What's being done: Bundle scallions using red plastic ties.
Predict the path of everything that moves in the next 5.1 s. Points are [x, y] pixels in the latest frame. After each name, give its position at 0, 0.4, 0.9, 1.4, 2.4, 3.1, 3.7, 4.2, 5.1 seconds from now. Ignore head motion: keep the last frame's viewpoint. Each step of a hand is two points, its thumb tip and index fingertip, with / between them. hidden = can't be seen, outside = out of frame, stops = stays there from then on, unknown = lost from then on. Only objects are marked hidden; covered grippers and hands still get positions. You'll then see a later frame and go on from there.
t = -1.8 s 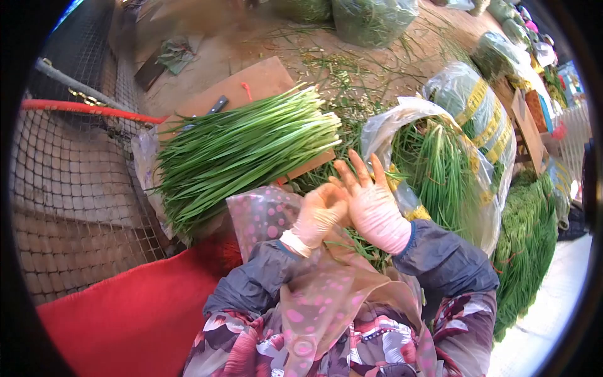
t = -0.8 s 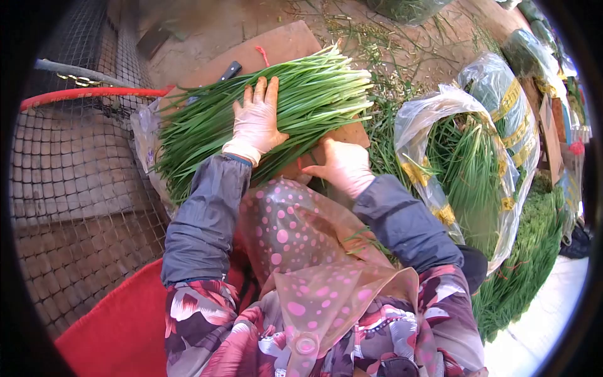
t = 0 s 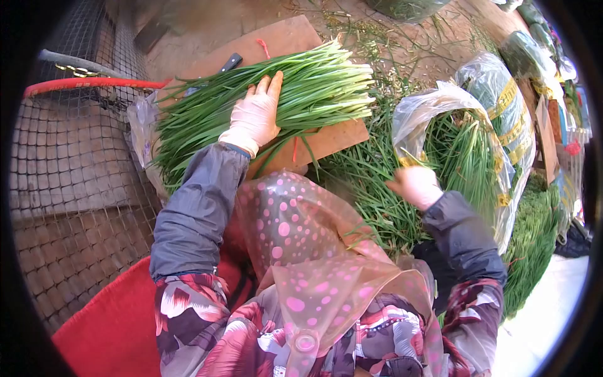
bunch of trimmed scallions: [264, 106] [265, 106] [263, 108] [260, 109] [257, 103] [257, 103] [266, 117] [256, 140] [265, 142]
red plastic tie: [264, 48] [264, 48] [264, 48] [264, 48] [311, 133] [308, 132] [335, 127] [303, 151] [295, 139]
left hand: [275, 125]/[277, 71] [274, 119]/[277, 70] [275, 123]/[278, 74] [275, 120]/[278, 72] [290, 127]/[294, 79] [308, 131]/[305, 124] [305, 77]/[295, 76] [293, 111]/[288, 106] [274, 100]/[262, 101]
right hand: [373, 175]/[388, 175] [321, 143]/[327, 141] [318, 161]/[333, 151] [413, 194]/[417, 186] [310, 130]/[311, 136] [305, 137]/[301, 126] [321, 134]/[316, 135] [305, 152]/[304, 143] [300, 135]/[303, 128]

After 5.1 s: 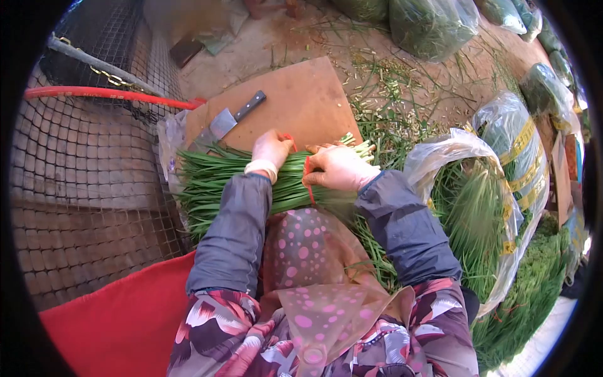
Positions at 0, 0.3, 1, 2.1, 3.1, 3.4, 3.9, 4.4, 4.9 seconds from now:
red plastic tie: [308, 177] [303, 179] [312, 181] [308, 143] [371, 234] [370, 235] [336, 225] [316, 202] [319, 179]
left hand: [290, 141]/[280, 140] [297, 143]/[288, 140] [300, 144]/[302, 143] [298, 146]/[298, 143] [298, 143]/[298, 143] [300, 143]/[298, 143] [297, 143]/[296, 143] stops
right hand: [306, 180]/[311, 173] [307, 184]/[310, 174] [306, 186]/[308, 179] [295, 137]/[301, 134] [321, 118]/[320, 113] [385, 246]/[384, 229] [330, 227]/[327, 220] [296, 199]/[295, 198] [290, 159]/[294, 166]

